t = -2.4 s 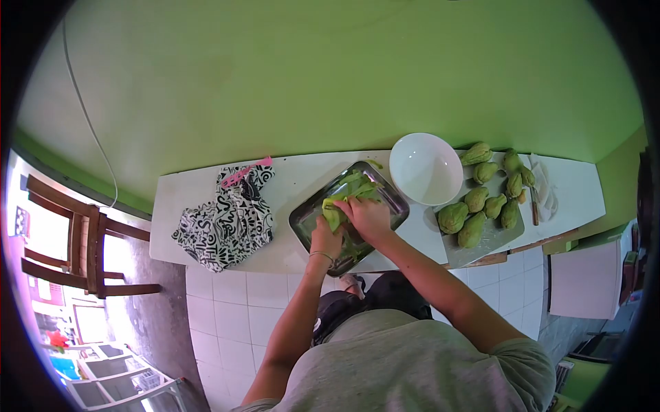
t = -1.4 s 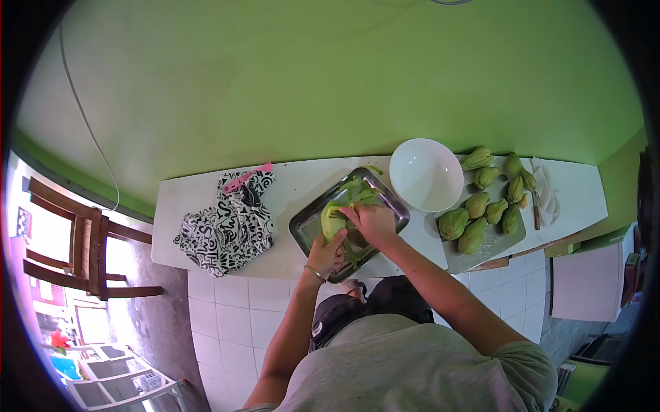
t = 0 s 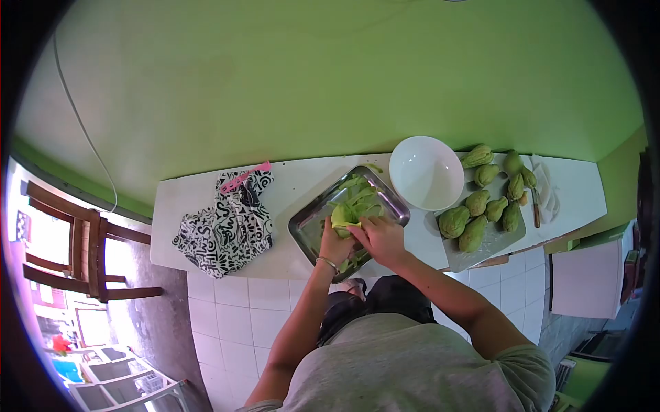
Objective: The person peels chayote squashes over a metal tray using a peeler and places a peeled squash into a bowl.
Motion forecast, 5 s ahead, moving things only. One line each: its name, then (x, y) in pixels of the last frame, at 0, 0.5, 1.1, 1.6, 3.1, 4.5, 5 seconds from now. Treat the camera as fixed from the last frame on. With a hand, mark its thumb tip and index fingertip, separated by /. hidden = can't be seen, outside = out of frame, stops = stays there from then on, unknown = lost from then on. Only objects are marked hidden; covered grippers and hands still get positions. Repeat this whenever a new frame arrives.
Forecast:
green chayote squash: (342, 219) (340, 222) (350, 230) (349, 229) (338, 223) (329, 216) (360, 230)
yellow-green vegetable peeler: (346, 226) (350, 211) (344, 181) (357, 190) (343, 219) (332, 209) (357, 188)
left hand: (359, 236)/(343, 218) (353, 238)/(333, 220) (357, 247)/(335, 224) (351, 243)/(336, 219) (350, 241)/(339, 220) (340, 231)/(325, 212) (368, 246)/(350, 220)
right hand: (351, 227)/(364, 225) (354, 216)/(370, 219) (346, 187)/(362, 195) (357, 199)/(373, 210) (344, 218)/(362, 222) (335, 211)/(351, 218) (362, 192)/(374, 203)

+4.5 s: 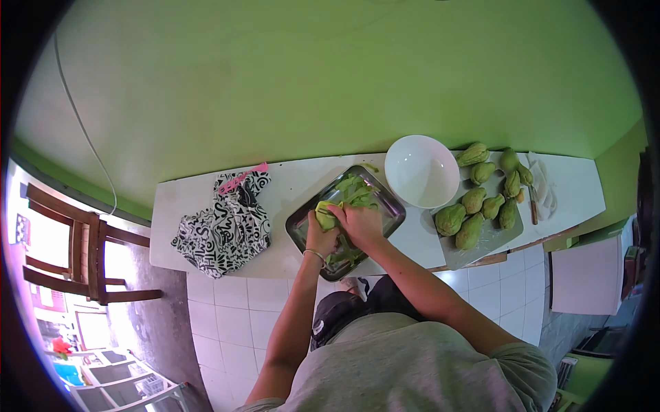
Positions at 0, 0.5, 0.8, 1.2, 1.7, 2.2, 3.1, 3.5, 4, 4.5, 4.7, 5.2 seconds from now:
green chayote squash: (326, 215) (356, 229) (337, 217) (341, 219) (342, 219) (352, 226) (346, 222) (339, 220) (345, 229) (336, 225) (350, 230) (338, 220)
yellow-green vegetable peeler: (328, 208) (353, 187) (343, 210) (345, 201) (369, 188) (350, 200) (364, 183) (354, 206) (346, 189) (334, 217) (349, 187) (348, 223)
left hand: (336, 230)/(321, 211) (364, 244)/(346, 219) (344, 229)/(329, 204) (350, 236)/(334, 208) (355, 233)/(341, 211) (364, 245)/(353, 215) (362, 234)/(346, 211) (355, 234)/(336, 207) (355, 242)/(338, 214) (349, 237)/(335, 218) (356, 239)/(342, 215) (353, 236)/(337, 211)
right hand: (330, 209)/(347, 217) (358, 191)/(370, 201) (348, 208)/(363, 218) (353, 202)/(367, 212) (379, 194)/(377, 210) (357, 204)/(372, 213) (373, 188)/(379, 202) (363, 214)/(372, 223) (349, 199)/(364, 207) (339, 216)/(356, 223) (352, 195)/(367, 206) (351, 226)/(365, 234)

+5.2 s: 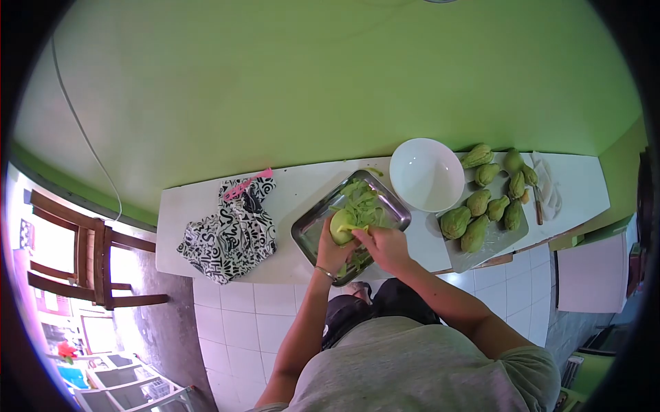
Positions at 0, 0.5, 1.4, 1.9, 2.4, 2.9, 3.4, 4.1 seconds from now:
green chayote squash: (343, 226) (345, 231) (344, 227) (344, 227) (334, 225) (335, 229) (345, 229) (322, 221)
yellow-green vegetable peeler: (353, 229) (350, 207) (344, 233) (354, 199) (341, 210) (349, 216) (354, 197) (420, 193)
left hand: (358, 241)/(342, 216) (361, 244)/(347, 222) (355, 241)/(345, 217) (355, 243)/(342, 221) (346, 240)/(330, 218) (350, 247)/(335, 219) (355, 251)/(344, 218) (336, 226)/(319, 219)
right hand: (356, 232)/(370, 239) (358, 213)/(371, 223) (350, 234)/(366, 238) (358, 206)/(374, 217) (346, 211)/(362, 219) (354, 225)/(368, 229) (359, 206)/(372, 212) (406, 201)/(398, 212)

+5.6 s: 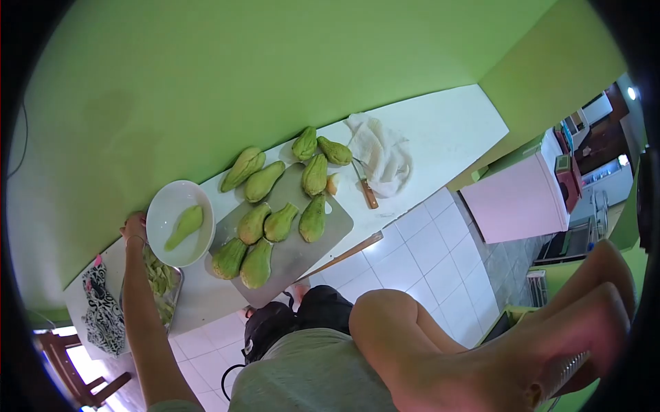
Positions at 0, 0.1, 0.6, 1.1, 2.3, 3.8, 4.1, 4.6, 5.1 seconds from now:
yellow-green vegetable peeler: (570, 373) (583, 366) outside hidden hidden hidden outside (498, 341) (165, 294)
green chayote squash: (229, 259) (229, 259) (229, 259) (229, 259) (229, 259) (229, 259) (229, 259) (222, 267) (160, 319)
strip of green chayote peel: hidden hidden hidden hidden (118, 315) (133, 311) hidden hidden hidden
left hand: (146, 222)/(147, 221) (144, 222)/(146, 220) (147, 226)/(145, 218) (123, 247)/(121, 245) (120, 313)/(114, 307) (137, 305)/(131, 298) (212, 286)/(203, 271) (232, 280)/(209, 261) (147, 325)/(154, 302)

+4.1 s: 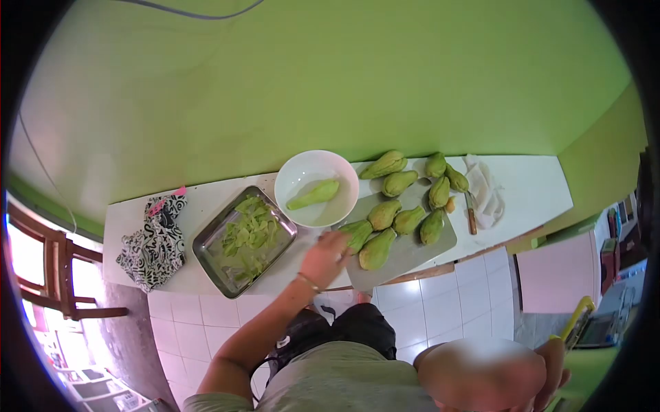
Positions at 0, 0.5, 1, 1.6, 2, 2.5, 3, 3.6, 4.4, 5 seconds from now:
yellow-green vegetable peeler: (576, 321) (602, 227) (300, 242) (239, 234) (238, 239) (223, 248) (206, 247) (234, 210) (216, 226) (217, 249)
green chayote squash: (355, 235) (348, 241) (268, 268) (214, 251) (231, 250) (231, 252) (216, 256) (227, 262) (225, 257) (227, 255)
left hand: (345, 252)/(344, 234) (354, 255)/(339, 231) (251, 268)/(268, 249) (201, 243)/(217, 237) (218, 236)/(235, 233) (214, 243)/(228, 241) (201, 249)/(217, 244) (212, 254)/(229, 250) (212, 251)/(227, 248) (213, 243)/(228, 240)
right hand: (565, 377)/(547, 397) (594, 264)/(584, 268) (313, 247)/(318, 253) (244, 243)/(248, 256) (246, 240)/(255, 254) (225, 249)/(244, 251) (210, 245)/(225, 244) (235, 214)/(251, 217) (222, 229)/(239, 232) (220, 253)/(233, 251)

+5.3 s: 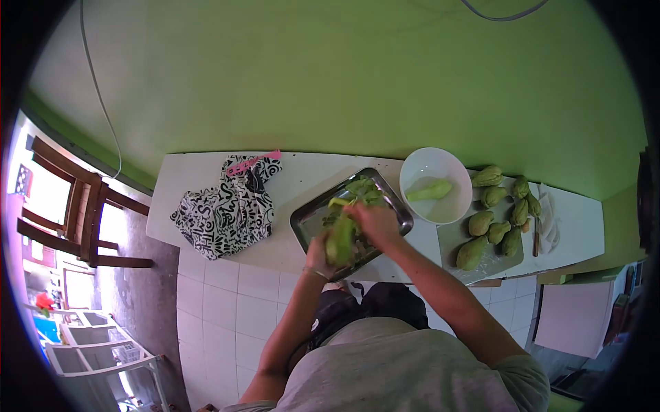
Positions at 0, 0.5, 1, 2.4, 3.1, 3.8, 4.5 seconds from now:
yellow-green vegetable peeler: (340, 203) (341, 227) (361, 192) (323, 218) (331, 223) (335, 223) (340, 225)
green chayote squash: (340, 240) (334, 234) (339, 235) (322, 223) (331, 227) (331, 233) (340, 229)
left hand: (329, 229)/(346, 227) (323, 220)/(338, 220) (325, 226)/(343, 223) (302, 214)/(315, 215) (309, 213)/(322, 212) (315, 223)/(329, 224) (325, 215)/(340, 215)
right hand: (351, 212)/(362, 214) (350, 234)/(361, 237) (368, 203)/(376, 208) (331, 222)/(343, 220) (340, 229)/(350, 225) (352, 229)/(358, 225) (349, 227)/(360, 230)

